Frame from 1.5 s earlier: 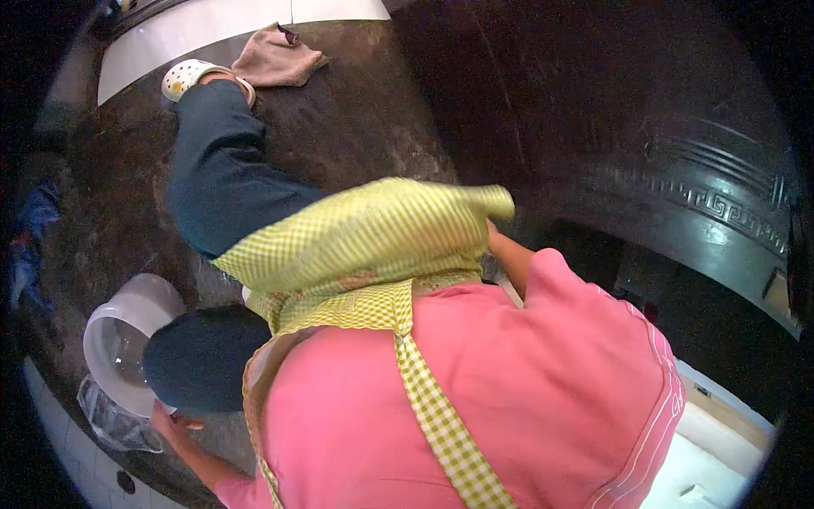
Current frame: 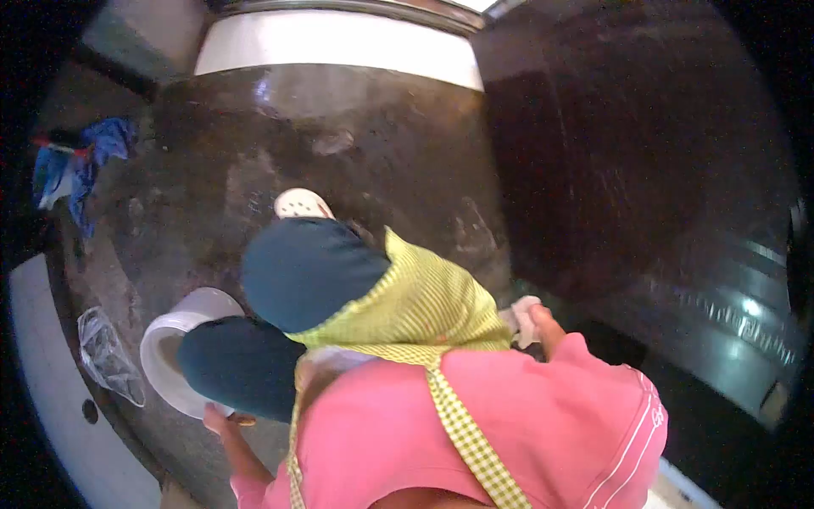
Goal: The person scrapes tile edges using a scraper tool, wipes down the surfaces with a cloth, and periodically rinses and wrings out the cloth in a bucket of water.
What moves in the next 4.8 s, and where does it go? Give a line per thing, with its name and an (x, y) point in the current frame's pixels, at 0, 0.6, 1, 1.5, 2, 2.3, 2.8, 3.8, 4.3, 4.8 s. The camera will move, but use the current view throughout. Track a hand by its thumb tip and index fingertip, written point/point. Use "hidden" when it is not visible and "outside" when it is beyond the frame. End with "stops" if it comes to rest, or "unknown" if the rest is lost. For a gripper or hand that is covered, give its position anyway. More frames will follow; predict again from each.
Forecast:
beige cleaning cloth: (521, 321) (551, 321) (529, 326) hidden hidden hidden hidden hidden (429, 262) (303, 211)
white plastic bucket: (181, 346) (162, 343) (170, 342) (186, 342) (202, 352) (213, 371) (200, 370) (181, 344) (186, 347) (176, 343)
scraper with wooden handle: (240, 419) (242, 417) (244, 416) (245, 414) hidden hidden hidden (235, 398) (240, 405) (227, 398)
dark embossed door: (636, 178) (636, 178) (636, 178) (636, 178) (636, 178) (636, 178) (636, 178) (655, 188) (626, 122) (305, 47)
small white and blue stool: hidden hidden hidden (282, 305) (360, 284) (379, 300) (386, 325) hidden hidden hidden
left hand: (208, 400)/(211, 400) (205, 390)/(208, 388) (214, 391)/(211, 395) (209, 393)/(212, 391) (216, 408)/(220, 403) (229, 420)/(229, 422) (219, 420)/(219, 420) (199, 388)/(202, 383) (202, 395)/(204, 395) (194, 384)/(200, 383)
right hand: (532, 300)/(523, 298) (556, 305)/(549, 311) (523, 307)/(517, 308) (510, 311)/(508, 311) (476, 273)/(483, 273) (447, 266)/(457, 266) (451, 291)/(461, 290) (471, 297)/(479, 289) (417, 270)/(426, 248) (301, 251)/(300, 195)

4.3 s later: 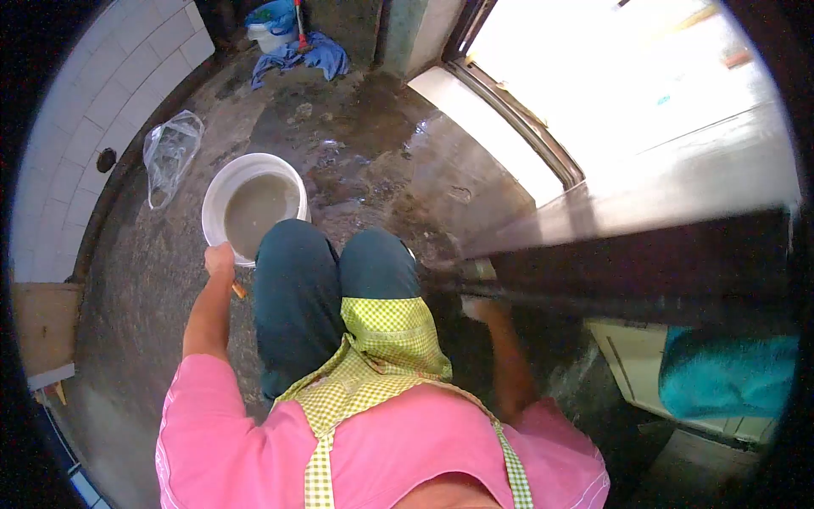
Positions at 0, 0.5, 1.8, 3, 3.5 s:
beige cleaning cloth: (473, 307) (433, 199) (441, 253) stops
white plastic bucket: (256, 206) (241, 204) hidden (375, 185) (375, 185)
scraper with wooden handle: (237, 289) (223, 281) (538, 229) (551, 236) (558, 217)
dark embossed door: (649, 242) (488, 123) (504, 109) stops
left hand: (224, 244)/(219, 251) (217, 241)/(217, 248) (467, 217)/(466, 207) (444, 270)/(442, 258) (450, 257)/(453, 245)
right hand: (475, 289)/(491, 276) (433, 202)/(453, 177) (535, 231)/(540, 225) (546, 245)/(547, 246) (549, 226)/(549, 228)

